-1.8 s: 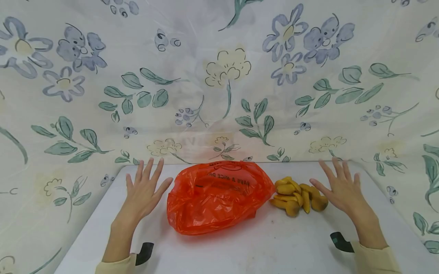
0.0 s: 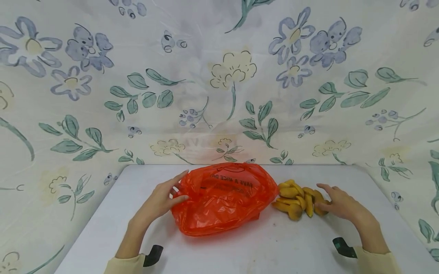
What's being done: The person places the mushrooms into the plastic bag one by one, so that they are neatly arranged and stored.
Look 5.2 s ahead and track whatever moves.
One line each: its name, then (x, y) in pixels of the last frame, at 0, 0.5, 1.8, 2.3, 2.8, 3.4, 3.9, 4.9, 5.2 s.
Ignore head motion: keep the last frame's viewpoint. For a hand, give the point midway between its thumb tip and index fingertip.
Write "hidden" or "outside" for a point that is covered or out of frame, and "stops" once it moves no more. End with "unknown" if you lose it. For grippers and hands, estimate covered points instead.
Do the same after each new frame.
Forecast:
yellow mushroom with brown cap: (320, 205) (320, 205) (320, 202) (322, 201) (325, 194) (325, 188) (322, 182) (310, 181) (302, 178)
right hand: (302, 194) (302, 196) (303, 197) (304, 197) (307, 193) (307, 188) (303, 183) (292, 184) (285, 181)

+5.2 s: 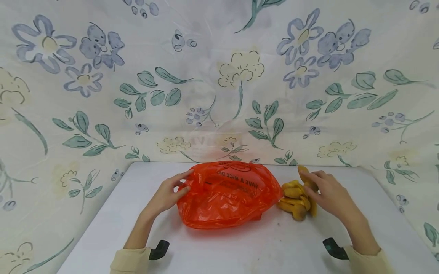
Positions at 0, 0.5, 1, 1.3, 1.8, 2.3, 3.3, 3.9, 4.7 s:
yellow mushroom with brown cap: (307, 178) (296, 172) (284, 166) (275, 166) (258, 169) (245, 176) (234, 181) (227, 183) (226, 184)
right hand: (290, 181) (280, 175) (268, 169) (259, 169) (243, 174) (231, 181) (218, 181) (213, 186) (212, 186)

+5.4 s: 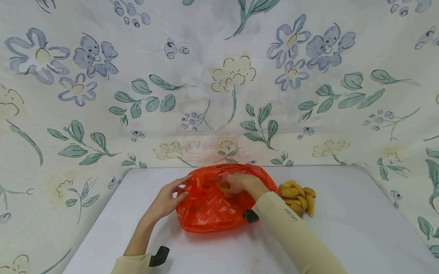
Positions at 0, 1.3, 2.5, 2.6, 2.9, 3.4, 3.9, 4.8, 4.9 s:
right hand: (212, 190) (210, 185) (224, 182) (226, 182) (237, 180) (250, 181) (261, 184) (274, 186) (276, 186)

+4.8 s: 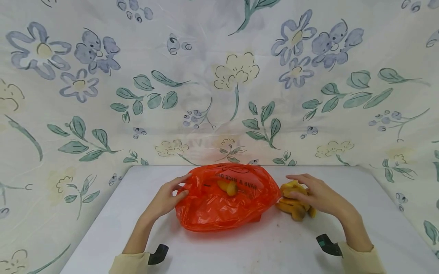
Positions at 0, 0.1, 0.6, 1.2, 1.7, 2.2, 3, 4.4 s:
right hand: (276, 186) (278, 186) (286, 188) (294, 193) (295, 195) (295, 195) (300, 197) (299, 197)

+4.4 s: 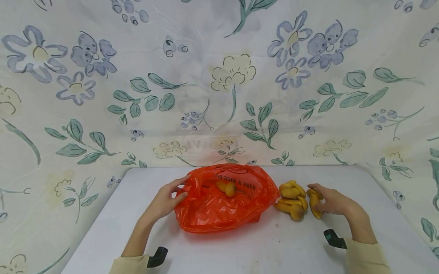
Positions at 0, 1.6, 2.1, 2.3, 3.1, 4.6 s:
slender yellow mushroom: (315, 203) (317, 195) (317, 195) (316, 193) (309, 189) (292, 178)
right hand: (297, 196) (299, 190) (298, 189) (298, 187) (292, 183) (275, 174)

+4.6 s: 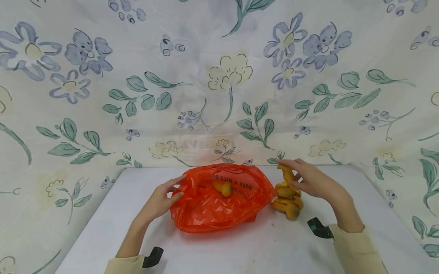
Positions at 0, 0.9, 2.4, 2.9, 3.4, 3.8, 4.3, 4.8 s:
slender yellow mushroom: (288, 177) (265, 172) (233, 186) (224, 189) (220, 192) (218, 192) (219, 195) (220, 198)
right hand: (271, 173) (247, 170) (217, 184) (208, 188) (204, 188) (202, 190) (203, 192) (206, 193)

